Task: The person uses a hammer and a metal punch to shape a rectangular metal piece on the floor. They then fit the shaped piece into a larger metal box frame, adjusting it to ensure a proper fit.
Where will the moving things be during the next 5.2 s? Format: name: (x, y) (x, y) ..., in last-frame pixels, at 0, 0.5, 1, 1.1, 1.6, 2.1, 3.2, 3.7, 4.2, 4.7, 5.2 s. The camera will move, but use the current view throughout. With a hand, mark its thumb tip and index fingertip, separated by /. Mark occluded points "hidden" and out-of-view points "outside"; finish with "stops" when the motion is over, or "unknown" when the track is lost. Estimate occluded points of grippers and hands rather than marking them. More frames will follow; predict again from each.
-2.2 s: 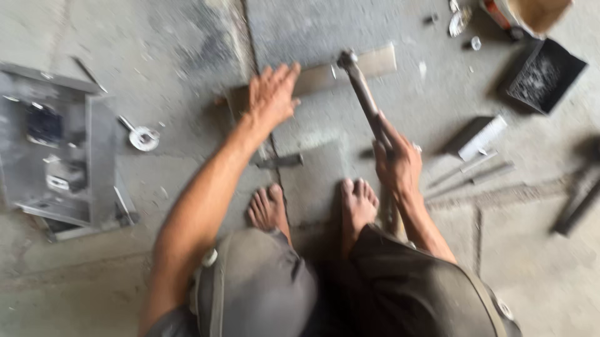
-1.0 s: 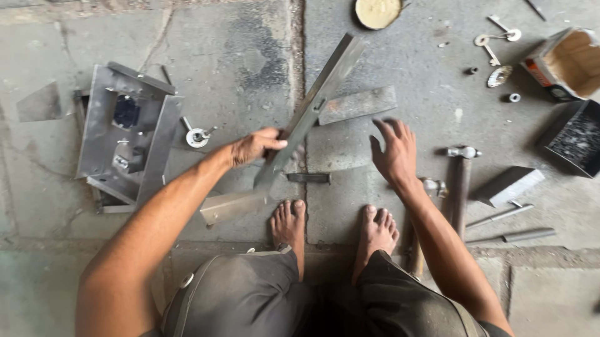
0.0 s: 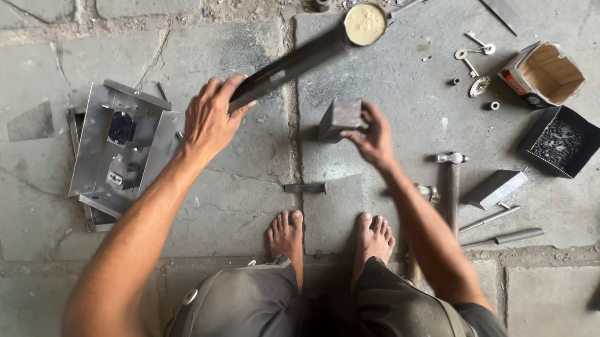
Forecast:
T-shaped metal plate with square hole: (267, 80) (297, 129) (311, 124) (314, 123) (316, 127) (301, 99) (309, 128) (298, 124) (312, 120) (315, 135) (316, 127)
rectangular steel block: (341, 119) hidden hidden hidden hidden (330, 136) hidden hidden hidden hidden hidden
slim file with grey metal handle: (506, 238) (506, 238) (506, 238) (506, 238) (506, 238) (506, 238) (506, 238) (506, 238) (506, 238) (541, 241) hidden
left hand: (251, 103)/(241, 77) (323, 130)/(285, 133) (342, 137)/(336, 99) (336, 149)/(333, 104) (328, 155)/(335, 104) (327, 140)/(307, 73) (341, 150)/(318, 98) (334, 142)/(323, 106) (344, 141)/(338, 103) (345, 150)/(343, 112) (340, 140)/(346, 100)
right hand: (340, 135)/(354, 100) (357, 170)/(369, 145) (366, 149)/(366, 111) (366, 151)/(367, 113) (370, 153)/(369, 110) (329, 157)/(348, 121) (365, 130)/(367, 88) (356, 143)/(372, 105) (505, 230)/(529, 229) (533, 223)/(547, 231) (570, 114)/(579, 115)

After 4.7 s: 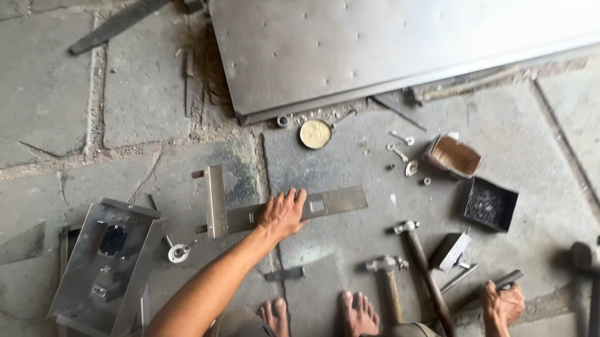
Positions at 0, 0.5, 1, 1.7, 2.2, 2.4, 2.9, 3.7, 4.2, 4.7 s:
T-shaped metal plate with square hole: (279, 212) (280, 205) (273, 199) (278, 210) (253, 206) (244, 206) (278, 215) (273, 206) (274, 205) (277, 202)
slim file with grey metal handle: (492, 287) hidden hidden hidden hidden hidden hidden (475, 265) stops
large file with thick round handle: (189, 80) (189, 80) (189, 80) (189, 80) (191, 44) (169, 43) (196, 79) (405, 141) (388, 156) (400, 170)
left hand: (306, 222)/(300, 191) (300, 214)/(300, 181) (297, 211)/(295, 179) (299, 213)/(301, 194) (297, 209)/(294, 197) (299, 208)/(294, 198) (303, 218)/(301, 193) (300, 216)/(290, 187) stops
right hand: (481, 272)/(496, 278) (454, 175)/(462, 176) (303, 213)/(297, 185) (224, 112)/(220, 100) (195, 92)/(193, 83) (187, 80)/(189, 66) (221, 130)/(216, 92) (393, 121)/(396, 124) (392, 104)/(395, 117) (415, 110)/(420, 132)

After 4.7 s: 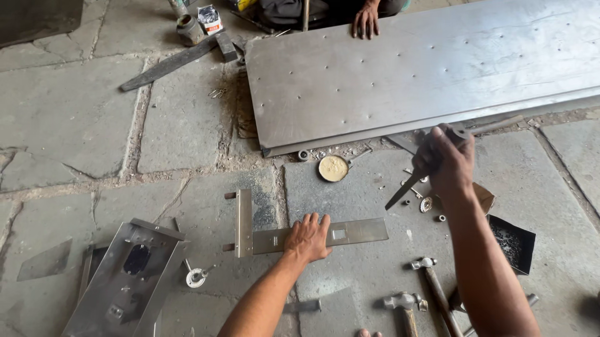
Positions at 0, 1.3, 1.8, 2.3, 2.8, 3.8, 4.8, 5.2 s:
T-shaped metal plate with square hole: (306, 237) (309, 235) (316, 238) (312, 241) (317, 243) (324, 253) (324, 257) (326, 259)
large file with thick round handle: (427, 168) (429, 224) (430, 226) (432, 225) (424, 226) (391, 210) (327, 189) (352, 201)
left hand: (330, 250)/(323, 222) (331, 248)/(324, 218) (337, 253)/(333, 219) (333, 253)/(326, 229) (333, 257)/(332, 232) (344, 267)/(341, 241) (344, 265)/(348, 250) (339, 255)/(341, 242)
right hand: (434, 132)/(439, 150) (424, 211)/(427, 225) (427, 214)/(433, 228) (430, 219)/(433, 235) (430, 221)/(428, 232) (409, 187)/(403, 189) (335, 225)/(337, 227) (336, 244)/(344, 241)

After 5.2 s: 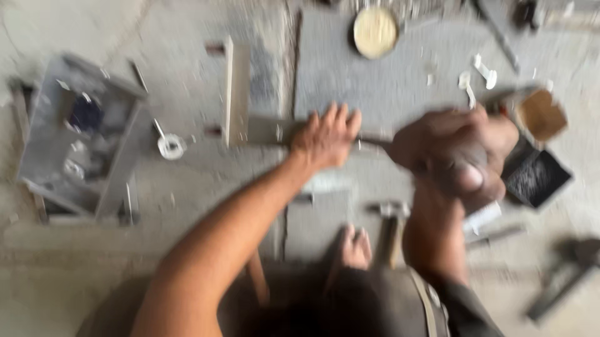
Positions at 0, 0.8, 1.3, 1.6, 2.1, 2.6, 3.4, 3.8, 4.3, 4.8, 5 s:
T-shaped metal plate with square hole: (319, 134) (310, 145) (321, 161) (319, 150) (314, 154) (311, 160) (321, 160) (324, 169) (321, 165) (317, 154) (317, 159)
large file with thick round handle: (408, 152) (360, 147) (410, 179) (400, 169) (435, 148) (417, 151) (415, 141) (412, 156) (421, 150) (408, 138) (405, 139)
left hand: (337, 132)/(344, 113) (336, 147)/(344, 129) (343, 160)/(353, 137) (338, 153)/(349, 130) (343, 165)/(336, 133) (339, 152)/(336, 131) (341, 144)/(341, 138) (352, 147)/(350, 131) (343, 144)/(345, 124) (338, 145)/(338, 142) (338, 148)/(340, 144)
right hand: (339, 142)/(352, 136) (361, 154)/(371, 138) (360, 137)/(366, 120) (356, 178)/(369, 167) (484, 158)/(480, 153) (443, 138)/(445, 138) (424, 132)/(427, 137) (418, 125)/(421, 135) (438, 120)/(436, 137) (447, 140)/(454, 165) (440, 149)/(445, 172)

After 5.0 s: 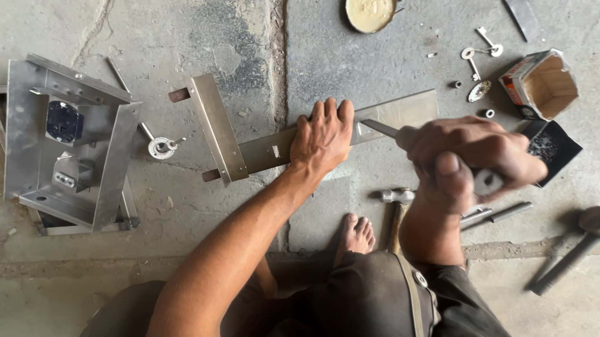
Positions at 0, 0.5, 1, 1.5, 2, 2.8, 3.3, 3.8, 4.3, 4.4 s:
T-shaped metal plate with square hole: (314, 139) (316, 141) (315, 136) (313, 130) (310, 133) (324, 151) (323, 145) (326, 134) (319, 116) (314, 128)
large file with thick round handle: (414, 139) (406, 139) (417, 135) (399, 102) (398, 98) (433, 146) (447, 136) (425, 104) (426, 102) (411, 143)
left hand: (336, 126)/(338, 121) (337, 121)/(338, 117) (340, 117)/(338, 112) (341, 125)/(342, 113) (336, 131)/(337, 108) (356, 123)/(357, 97) (350, 116)/(352, 91) (354, 131)/(349, 114) (349, 119)/(350, 90) (350, 127)/(345, 94)
right hand: (457, 157)/(461, 179) (425, 150)/(422, 134) (413, 134)/(415, 113) (401, 128)/(403, 107) (419, 126)/(421, 104) (399, 90)/(408, 69) (403, 96)/(414, 74) (397, 107)/(409, 85) (400, 108)/(415, 89) (411, 109)/(428, 89)

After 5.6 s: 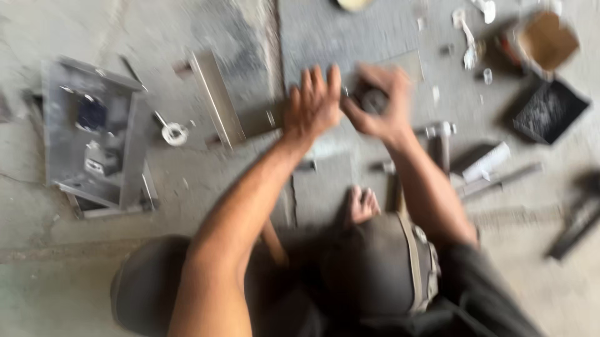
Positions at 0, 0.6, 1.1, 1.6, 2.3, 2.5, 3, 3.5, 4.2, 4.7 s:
T-shaped metal plate with square hole: (306, 107) (305, 115) (298, 94) (297, 109) (296, 96) (295, 93) (296, 91) (294, 88) (297, 90) (289, 91)
large file with thick round handle: (366, 98) (415, 103) (375, 85) (417, 128) (383, 129) (362, 123) (362, 125) (363, 124) (379, 124) (407, 152)
left hand: (334, 107)/(329, 79) (332, 105)/(328, 63) (325, 101)/(326, 63) (314, 105)/(330, 77) (315, 106)/(335, 85) (316, 110)/(343, 83) (314, 107)/(344, 78) (314, 112)/(343, 77) (311, 116)/(339, 87) (302, 105)/(333, 79)
right hand: (357, 127)/(360, 112) (360, 92)/(375, 87) (353, 89)/(368, 90) (436, 120)/(446, 125) (368, 136)/(385, 134) (357, 124)/(357, 116) (352, 130)/(361, 114) (356, 132)/(360, 123) (345, 163)/(345, 152) (402, 189)/(408, 178)

